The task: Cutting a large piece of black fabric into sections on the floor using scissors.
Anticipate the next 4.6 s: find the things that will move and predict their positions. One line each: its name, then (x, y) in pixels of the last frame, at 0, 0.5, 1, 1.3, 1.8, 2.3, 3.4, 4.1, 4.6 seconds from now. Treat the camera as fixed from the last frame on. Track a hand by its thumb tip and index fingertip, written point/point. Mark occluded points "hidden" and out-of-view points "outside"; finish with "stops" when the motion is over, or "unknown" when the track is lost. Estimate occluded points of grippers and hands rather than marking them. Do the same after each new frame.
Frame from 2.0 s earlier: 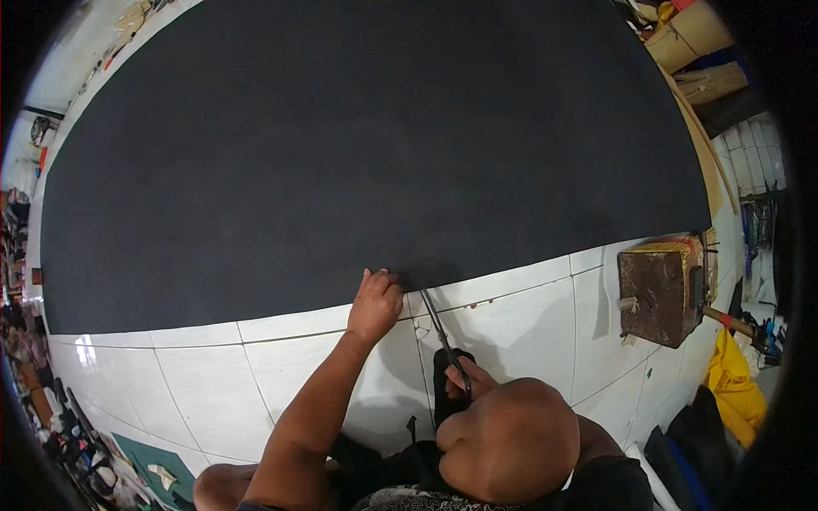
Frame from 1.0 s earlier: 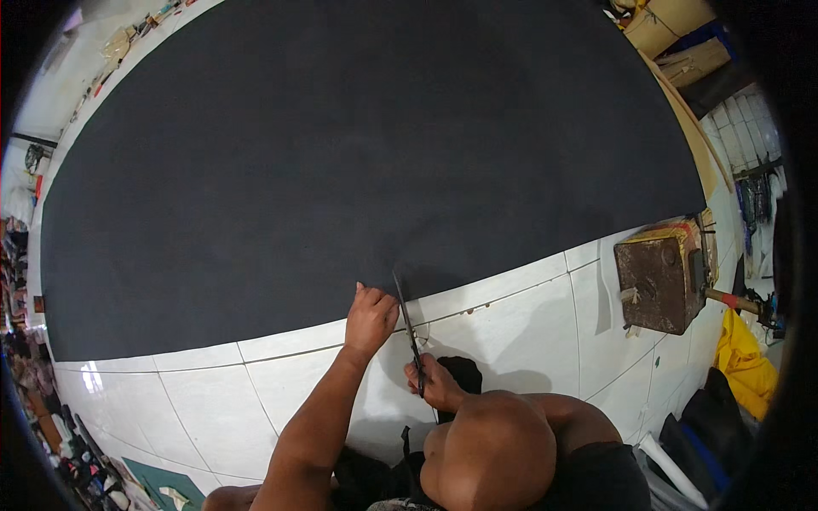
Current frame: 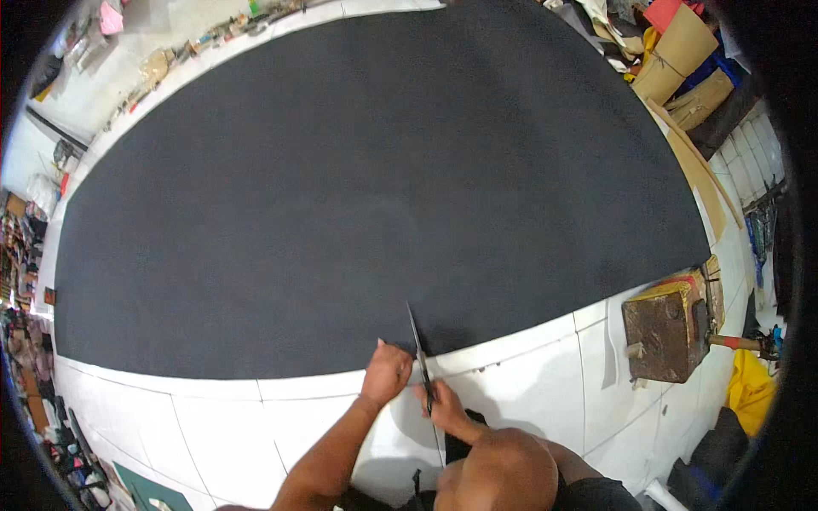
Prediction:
large scissors: (421, 355) (415, 342) (403, 291) (393, 243) (382, 202) (374, 165) (355, 97) (353, 87) (346, 56)
left hand: (408, 362)/(407, 362) (403, 370)/(406, 359) (401, 379)/(406, 362) (404, 383)/(408, 364) (408, 387)/(410, 368) (368, 256)/(356, 231) (361, 252)/(341, 239) (332, 94)/(317, 87) (331, 103)/(316, 94)
right hand: (416, 390)/(425, 395) (409, 371)/(419, 380) (395, 314)/(409, 332) (385, 263)/(398, 282) (376, 219)/(388, 239) (365, 173)/(377, 197) (345, 103)/(355, 121) (347, 94)/(355, 109) (341, 59)/(349, 71)

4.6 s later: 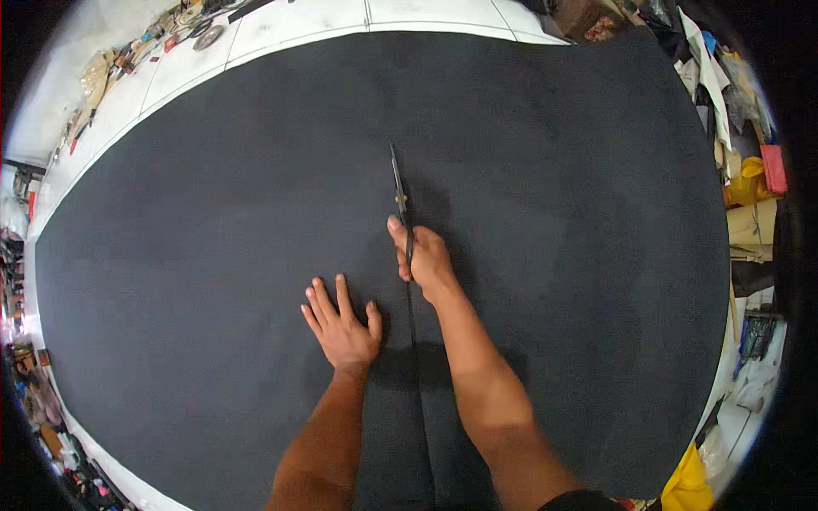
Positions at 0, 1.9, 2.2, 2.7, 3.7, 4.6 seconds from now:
large scissors: (401, 202) (498, 454) outside outside outside outside
long black fabric sheet: (562, 262) (562, 262) (562, 262) (562, 262) (562, 262) (568, 386)
left hand: (367, 305)/(337, 279) (369, 292)/(337, 263) (309, 487)/(296, 479) (330, 509)/(332, 504) outside outside
right hand: (391, 220)/(405, 249) (493, 421)/(521, 411) (505, 430)/(526, 413) outside outside (505, 494)/(511, 481)

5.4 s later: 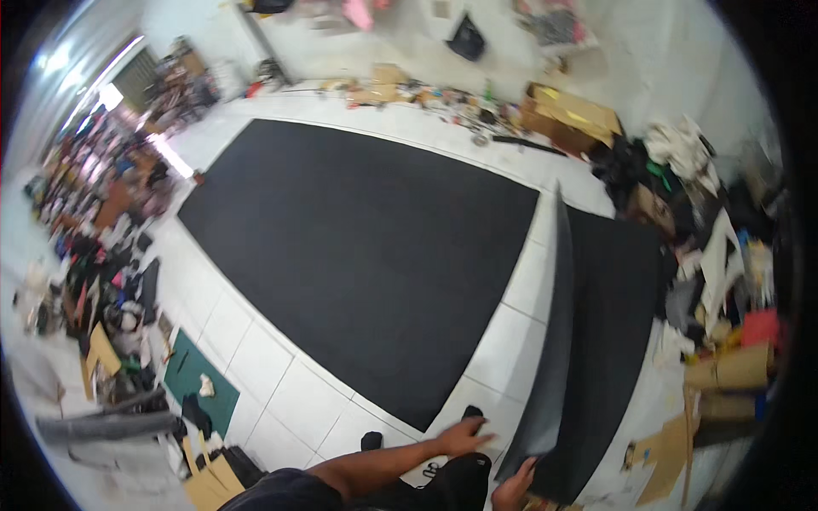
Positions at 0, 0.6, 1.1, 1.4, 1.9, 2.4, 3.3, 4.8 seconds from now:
long black fabric sheet: (598, 339) (599, 290) (614, 280) (613, 261) (572, 266) (494, 280) (333, 186) (224, 119)
left hand: (492, 437)/(487, 422) (523, 454)/(533, 423) (322, 463)/(325, 468) (317, 487)/(318, 484) (215, 358)/(216, 357) (199, 342)/(202, 343) (180, 179)/(182, 180) (231, 96)/(234, 96)
right hand: (533, 459)/(538, 456) (539, 383)/(551, 375) (591, 363)/(585, 376) (566, 388)/(570, 402) (508, 390)/(518, 404) (388, 321)/(402, 340) (271, 212)/(275, 221) (202, 134)/(201, 136)

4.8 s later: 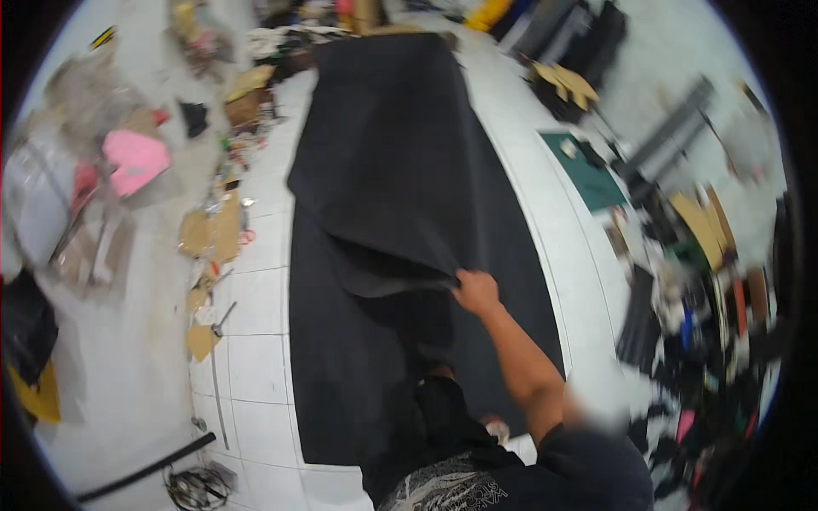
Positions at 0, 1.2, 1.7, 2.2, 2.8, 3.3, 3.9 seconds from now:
long black fabric sheet: (390, 166) (487, 330) (444, 341) (464, 349) (430, 345) (418, 362) (424, 361)
left hand: (286, 502)/(283, 499) outside (393, 425)/(391, 409) (399, 403)/(401, 391) (402, 413)/(401, 410) (386, 456)/(380, 450) (321, 443)/(307, 439)
right hand: (453, 285)/(459, 278) (529, 470)/(536, 466) (534, 427)/(539, 429) (551, 427)/(555, 428) (554, 420)/(560, 417) (560, 411)/(566, 404) (556, 412)/(560, 405)

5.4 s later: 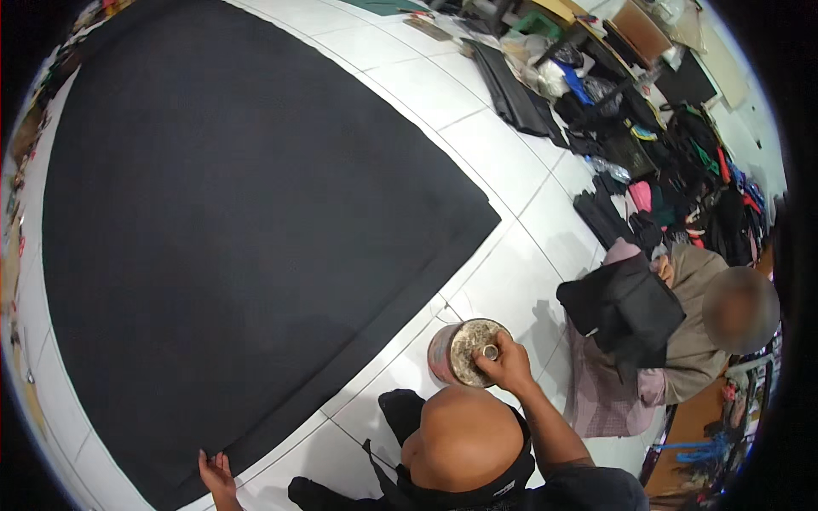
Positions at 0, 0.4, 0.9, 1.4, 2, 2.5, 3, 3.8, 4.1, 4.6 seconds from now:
long black fabric sheet: (224, 224) (248, 219) (239, 204) (236, 212) (241, 208) (240, 211) (241, 247) (188, 296) (168, 309) (179, 289)
left hand: (199, 452)/(207, 452) (197, 455)/(208, 455) (204, 466)/(200, 462) (213, 475)/(219, 473) (223, 476)/(216, 471) (215, 472)/(217, 467) (214, 467)/(221, 470) (201, 475)/(217, 478) (183, 498)/(192, 504) (221, 458)/(195, 451)
right hand: (471, 356)/(488, 348) (440, 240)/(441, 253) (435, 230)/(435, 240) (444, 254)/(445, 264) (449, 256)/(447, 264) (450, 257)/(448, 263) (460, 262)/(462, 264) (377, 339)/(358, 303) (374, 337)/(356, 301) (369, 349)/(355, 308)

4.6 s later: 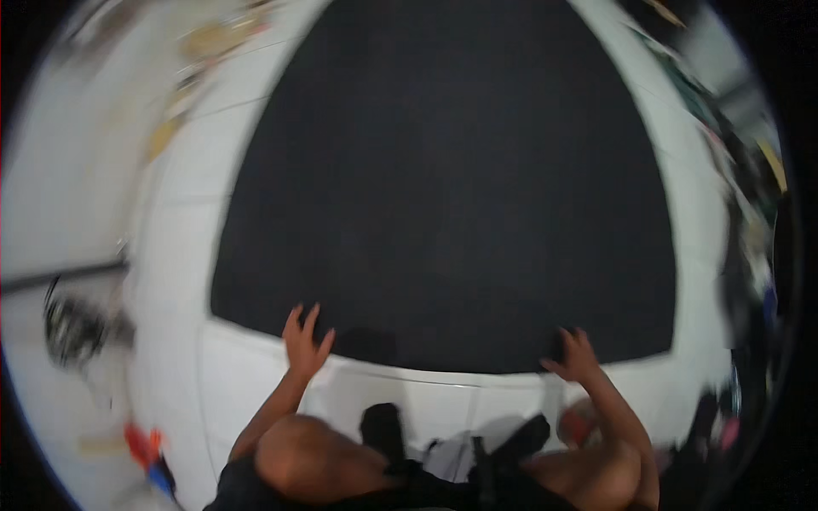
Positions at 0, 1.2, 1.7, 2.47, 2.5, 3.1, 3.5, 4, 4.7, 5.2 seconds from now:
long black fabric sheet: (441, 185) (569, 193) (571, 194) (571, 195) (570, 195) (550, 208) (460, 233) stops
worn red metal can: (578, 425) (578, 425) (578, 425) (578, 425) (578, 425) (578, 425) (578, 425) (578, 425) (590, 414) (579, 340)
left hand: (331, 335)/(315, 310) (354, 368)/(361, 345) (356, 368)/(364, 345) (353, 366)/(361, 342) (353, 366)/(360, 343) (336, 365)/(345, 343) (366, 370)/(370, 348) (383, 367)/(389, 344) (390, 372)/(390, 347) (388, 372)/(387, 346)
right hand: (543, 365)/(560, 327) (658, 335)/(660, 341) (661, 336)/(663, 338) (664, 334)/(666, 334) (664, 334)/(666, 334) (662, 331)/(664, 330) (643, 326)/(651, 310) (562, 372)/(565, 346) (599, 428)/(609, 430) (593, 345)/(606, 344)

